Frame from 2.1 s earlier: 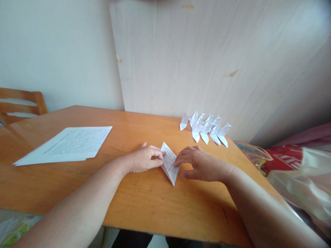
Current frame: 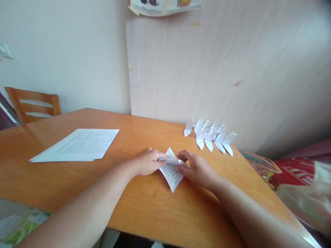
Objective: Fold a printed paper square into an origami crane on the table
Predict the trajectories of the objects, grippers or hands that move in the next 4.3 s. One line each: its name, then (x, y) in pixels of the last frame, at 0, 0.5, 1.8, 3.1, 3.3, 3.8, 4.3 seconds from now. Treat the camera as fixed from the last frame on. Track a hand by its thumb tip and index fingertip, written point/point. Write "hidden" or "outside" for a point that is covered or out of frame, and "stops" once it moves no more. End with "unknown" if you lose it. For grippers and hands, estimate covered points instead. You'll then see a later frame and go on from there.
left hand: (167, 163)/(172, 165) (162, 164)/(172, 159) (162, 160)/(165, 161) (166, 153)/(167, 159) (167, 157)/(167, 160) (170, 160)/(166, 161) (164, 159)/(166, 162)

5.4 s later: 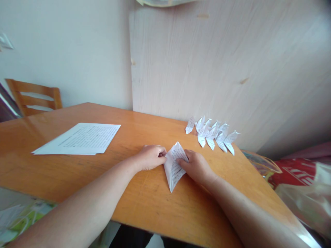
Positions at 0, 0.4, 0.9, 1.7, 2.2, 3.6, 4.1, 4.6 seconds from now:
left hand: (167, 159)/(166, 159) (169, 160)/(165, 159) (169, 160)/(164, 159) (168, 160)/(165, 159) (168, 158)/(165, 156) (173, 167)/(172, 160) (171, 165)/(174, 164) (164, 161)/(172, 158)
right hand: (180, 160)/(183, 162) (178, 158)/(184, 165) (192, 166)/(190, 167) (184, 163)/(185, 166) (181, 163)/(182, 164) (180, 155)/(186, 160) (192, 155)/(184, 142) (186, 162)/(183, 159)

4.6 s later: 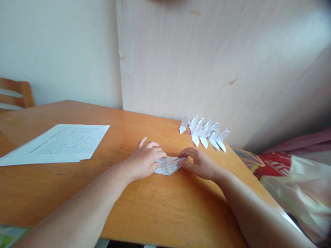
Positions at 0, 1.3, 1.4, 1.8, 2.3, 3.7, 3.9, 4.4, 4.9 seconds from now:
left hand: (159, 164)/(168, 160) (166, 163)/(163, 162) (166, 163)/(163, 162) (166, 164)/(164, 162) (165, 164)/(164, 162) (164, 163)/(159, 157) (158, 158)/(155, 158) (161, 162)/(167, 159) (166, 167)/(170, 165)
right hand: (182, 163)/(179, 161) (181, 174)/(181, 172) (181, 175)/(181, 173) (181, 172)/(183, 176) (179, 178)/(183, 181) (175, 175)/(172, 176) (174, 174)/(177, 179) (172, 177)/(176, 184) (174, 178)/(173, 181)

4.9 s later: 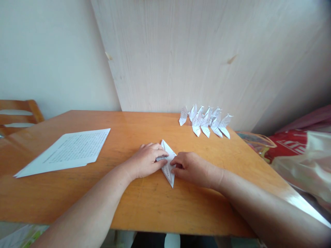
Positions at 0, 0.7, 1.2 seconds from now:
left hand: (167, 161)/(171, 158) (171, 171)/(171, 159) (171, 174)/(171, 158)

